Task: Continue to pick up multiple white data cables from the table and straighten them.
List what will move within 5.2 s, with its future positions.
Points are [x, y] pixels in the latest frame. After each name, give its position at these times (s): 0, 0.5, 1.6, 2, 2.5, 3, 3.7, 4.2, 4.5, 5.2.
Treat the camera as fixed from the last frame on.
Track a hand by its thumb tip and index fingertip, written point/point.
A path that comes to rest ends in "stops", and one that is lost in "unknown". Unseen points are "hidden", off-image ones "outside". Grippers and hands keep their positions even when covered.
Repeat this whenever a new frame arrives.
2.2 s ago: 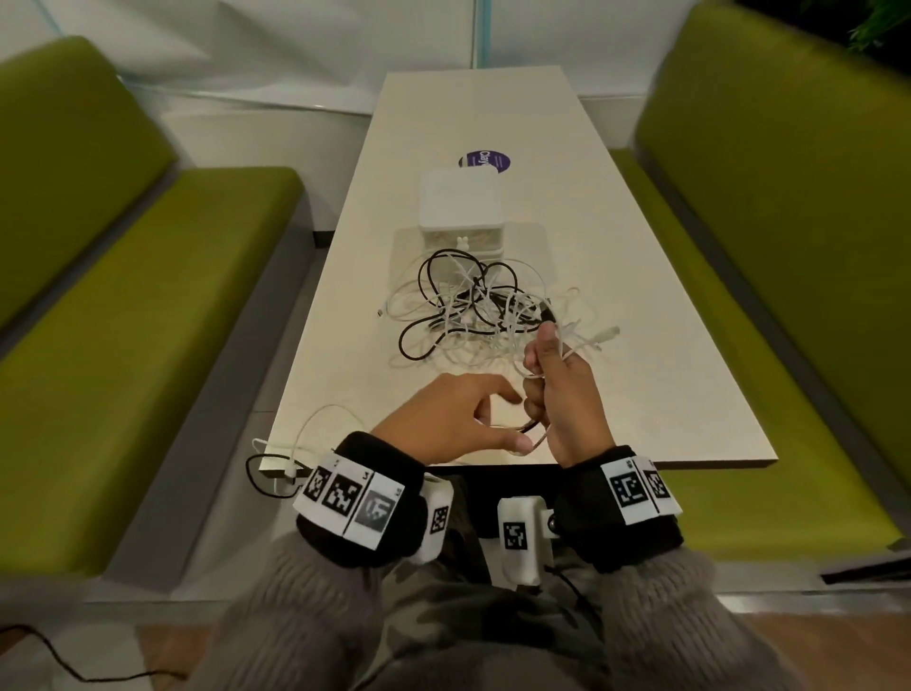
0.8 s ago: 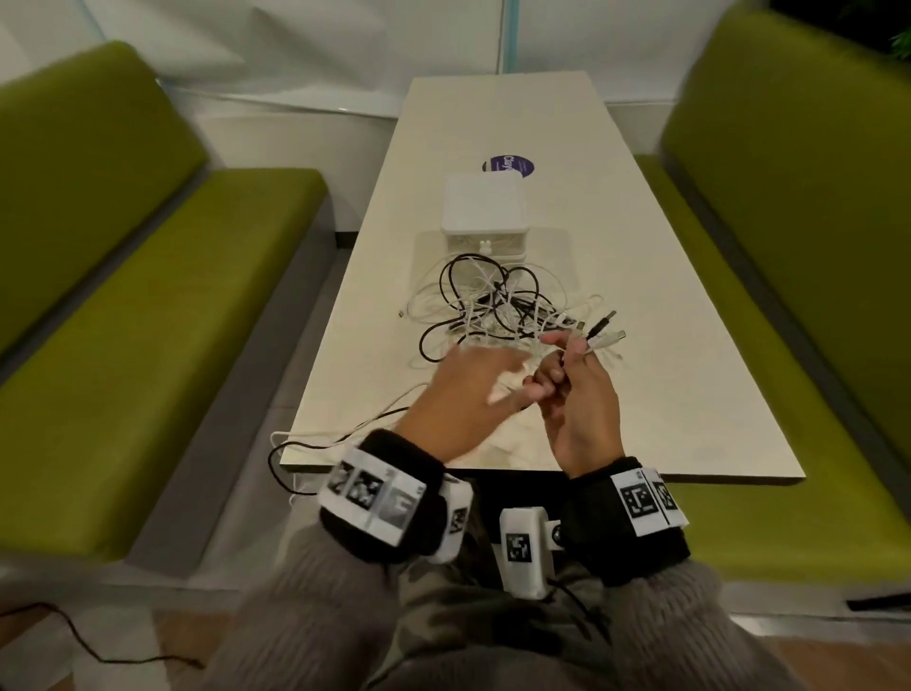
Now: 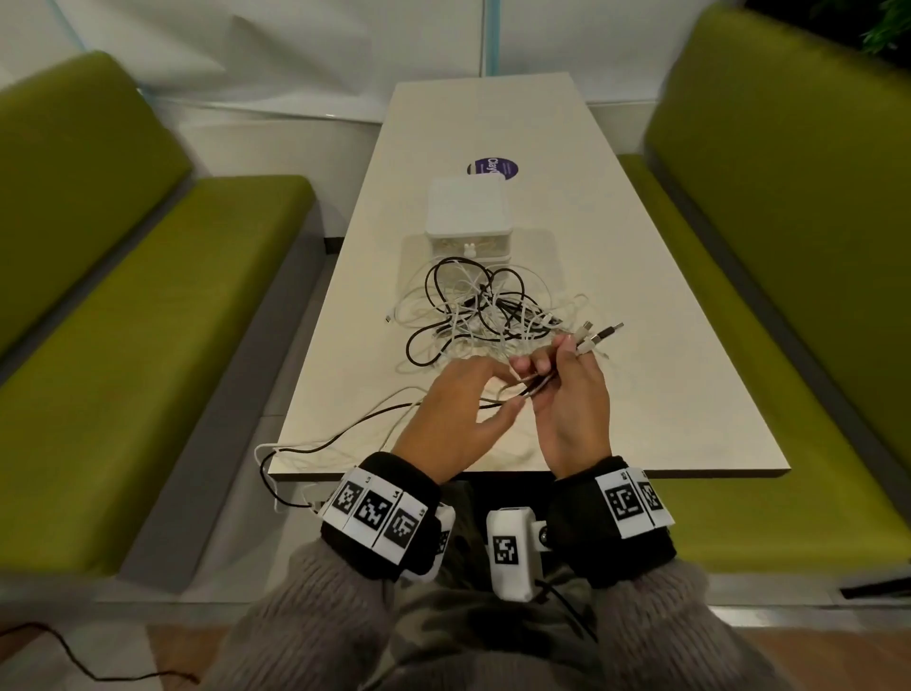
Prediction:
bunch of black and white cables: [555, 369] [534, 361] [567, 361] [562, 370] [560, 379] [563, 365] [591, 372] [627, 384] [625, 377] [578, 373]
left hand: [519, 397]/[517, 376] [510, 369]/[509, 390] [540, 378]/[534, 393] [528, 386]/[518, 408] [555, 385]/[543, 405] [548, 361]/[551, 386] [569, 385]/[568, 407] [513, 335]/[507, 332] [550, 337]/[554, 326] [549, 339]/[560, 328]
right hand: [565, 333]/[545, 342] [573, 331]/[556, 315] [597, 333]/[565, 344] [608, 325]/[585, 328] [577, 321]/[542, 330] [545, 346]/[506, 357] [610, 342]/[591, 357] [634, 366]/[624, 377] [619, 362]/[616, 373] [571, 358]/[549, 355]

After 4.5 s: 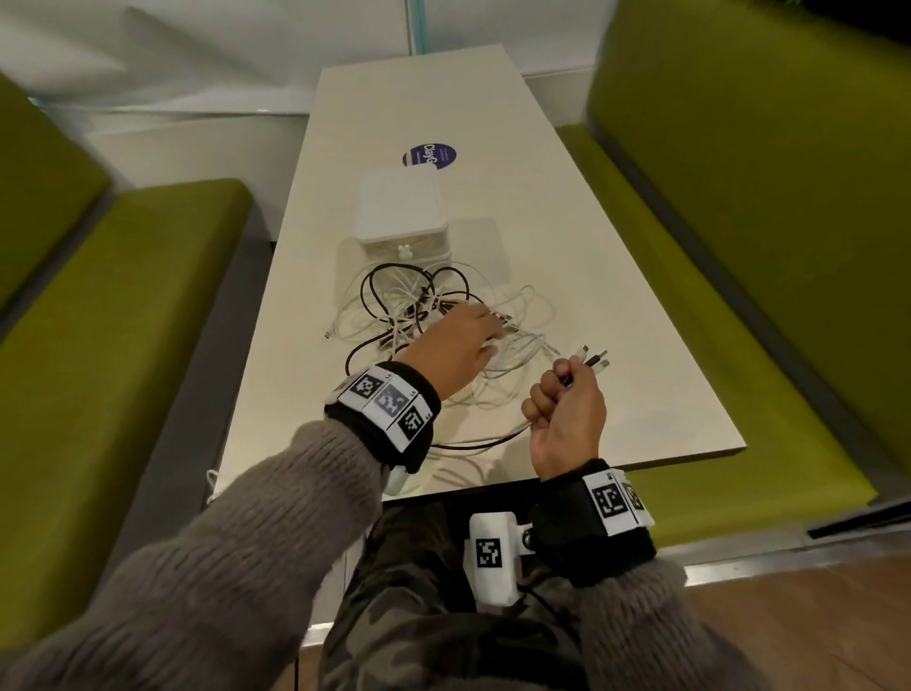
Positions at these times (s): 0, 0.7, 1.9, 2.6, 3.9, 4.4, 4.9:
bunch of black and white cables: [572, 378] [527, 376] [576, 391] [586, 398] stops
left hand: [494, 341]/[498, 328] [493, 343]/[504, 330] [478, 391]/[492, 382] [515, 414]/[523, 410] [485, 408]/[497, 403] [498, 416]/[507, 404] [494, 403]/[513, 380]
right hand: [566, 362]/[562, 376] [518, 361]/[496, 360] [552, 377]/[552, 383] [563, 384]/[563, 391] [551, 375]/[555, 380] stops

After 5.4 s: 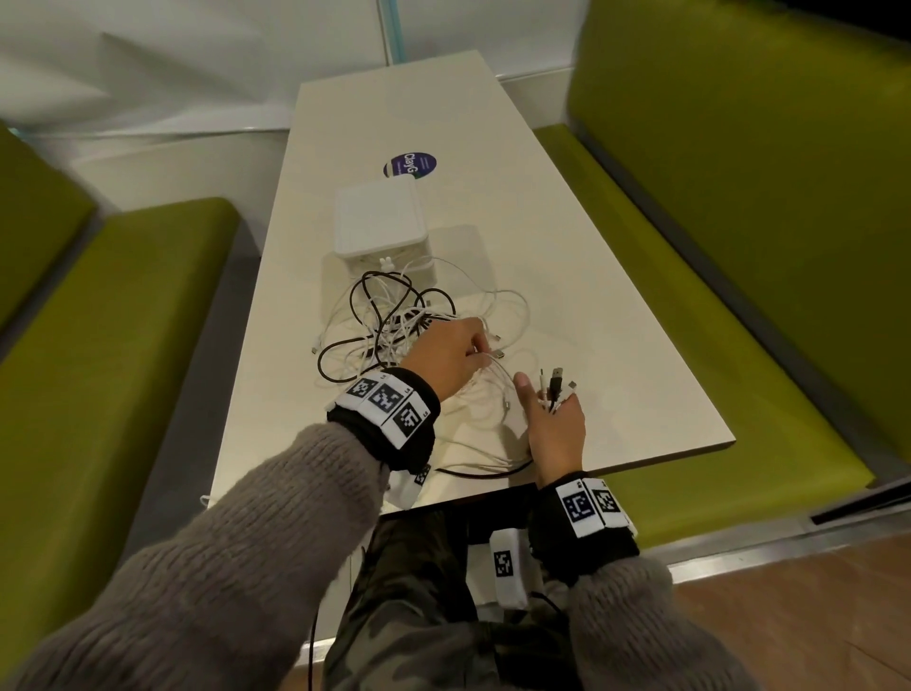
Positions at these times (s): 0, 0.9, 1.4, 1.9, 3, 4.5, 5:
bunch of black and white cables: [552, 398] [555, 374] [633, 353] [580, 368] [566, 363] [595, 344] [551, 355]
white data cable: [503, 370] [505, 366] [539, 329] [510, 346] [511, 389] hidden [501, 393]
left hand: [490, 353]/[484, 350] [493, 378]/[503, 354] [441, 362]/[456, 340] [462, 356]/[468, 368] [447, 357]/[432, 398] [450, 401]/[450, 414] [458, 368]/[459, 381]
right hand: [522, 370]/[538, 382] [519, 366]/[517, 374] [603, 333]/[608, 343] [550, 341]/[549, 349] [586, 327]/[542, 338] [600, 314]/[579, 335] [514, 346]/[522, 367]

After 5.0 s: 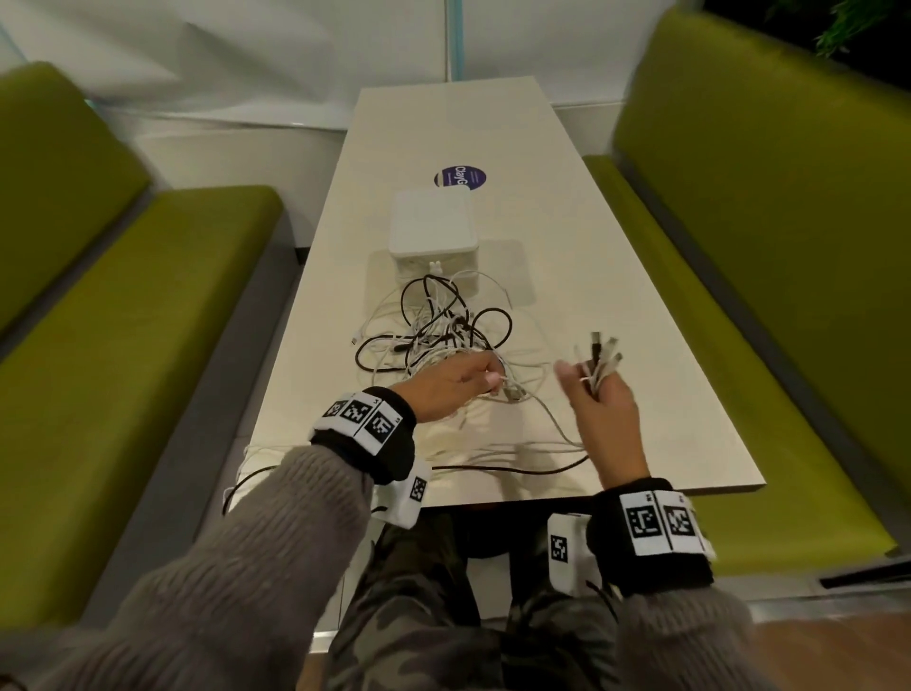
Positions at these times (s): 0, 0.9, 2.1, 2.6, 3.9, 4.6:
bunch of black and white cables: [595, 373] [656, 382] [611, 374] [616, 376] [506, 341] [610, 346]
white data cable: [541, 405] [553, 362] [537, 362] [543, 371] [466, 353] [526, 338]
left hand: [502, 374]/[500, 387] [472, 366]/[480, 369] [457, 371]/[477, 354] [425, 398]/[461, 362] [443, 372]/[460, 368] [446, 358]/[468, 346]
right hand: [560, 361]/[565, 382] [639, 349]/[610, 362] [577, 346]/[570, 350] [585, 352]/[572, 361] [462, 338]/[476, 361] [559, 321]/[551, 325]

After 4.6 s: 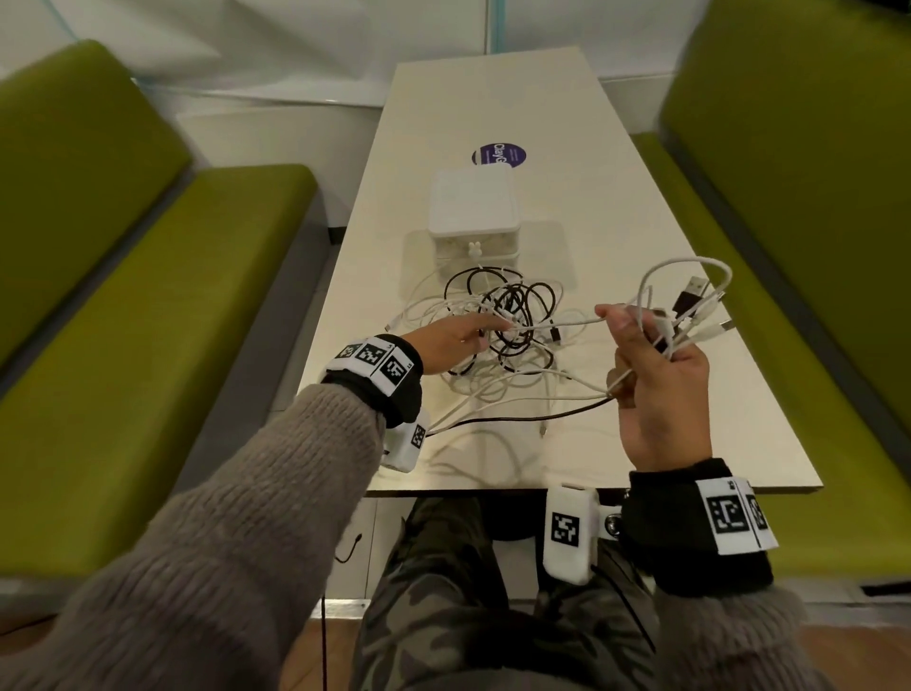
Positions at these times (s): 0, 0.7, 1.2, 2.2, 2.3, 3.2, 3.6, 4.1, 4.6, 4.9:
bunch of black and white cables: [670, 335] [551, 322] [547, 345] [561, 329] [557, 329] [603, 335] [589, 329] [582, 330] [587, 336] [614, 334]
tangle of black and white cables: [494, 319] [490, 316] [495, 324] [497, 335] [494, 334] [491, 336] [499, 336] [502, 344] stops
white data cable: [572, 323] [511, 325] [513, 340] [531, 328] [527, 327] [550, 322] [543, 315] [550, 334] [557, 334] [576, 303]
left hand: [485, 341]/[508, 330] [500, 325]/[499, 323] [494, 345]/[504, 337] [507, 326]/[509, 321] [502, 322]/[503, 318] [471, 341]/[468, 329] [508, 345]/[502, 314] [523, 327]/[517, 335] [530, 341]/[528, 345] [501, 356]/[505, 350]
right hand: [615, 306]/[605, 310] [507, 310]/[528, 350] [504, 346]/[524, 359] [547, 339]/[536, 347] [540, 340]/[535, 346] [580, 331]/[578, 344] [568, 327]/[564, 344] [530, 321]/[552, 344] [527, 332]/[529, 328] [566, 316]/[568, 320]

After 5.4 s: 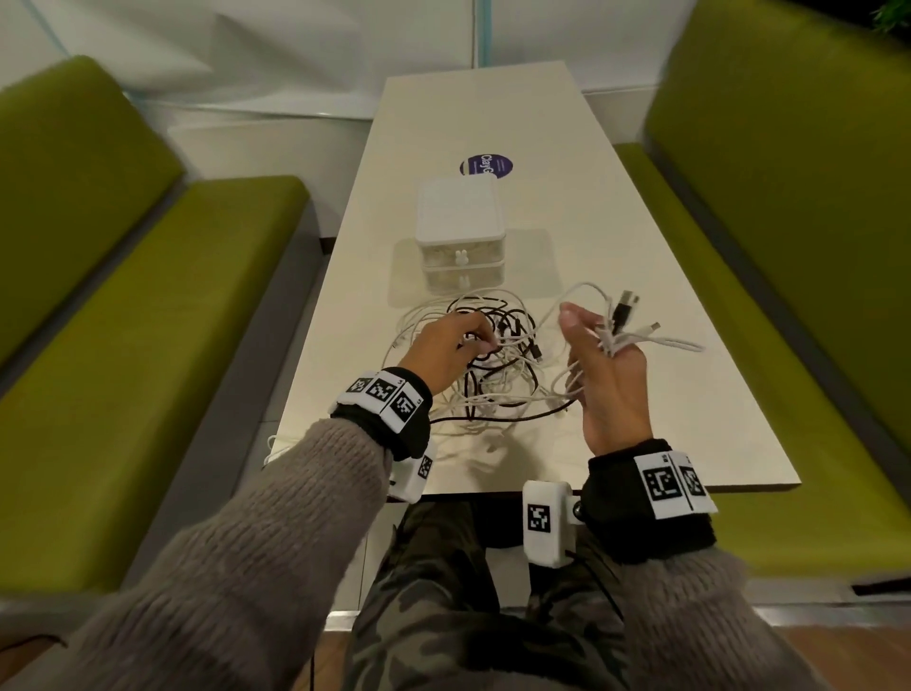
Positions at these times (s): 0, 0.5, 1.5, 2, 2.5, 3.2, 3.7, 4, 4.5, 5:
bunch of black and white cables: [612, 339] [552, 344] [607, 380] [600, 388] [549, 400] [558, 416] [566, 411] [533, 409] [550, 417] [502, 419]
tangle of black and white cables: [481, 350] [476, 354] [493, 341] [486, 347] [462, 362] stops
white data cable: [569, 293] [524, 338] [561, 341] [553, 347] [514, 412] [387, 435] [375, 455] [503, 428] [399, 413] [468, 468]
left hand: [486, 343]/[491, 343] [518, 363]/[515, 342] [490, 347]/[500, 338] [477, 344]/[495, 336] [505, 408]/[517, 387] [294, 403]/[295, 391] [207, 448]/[192, 436] [505, 467]/[503, 417] [298, 403]/[316, 425] [468, 434]/[476, 394]
right hand: [564, 316]/[564, 309] [518, 334]/[522, 346] [574, 354]/[555, 367] [568, 358]/[544, 368] [512, 376]/[496, 392] [523, 391]/[502, 401] [548, 381]/[538, 421] [517, 379]/[488, 413] [533, 394]/[492, 393] [486, 393]/[463, 432]

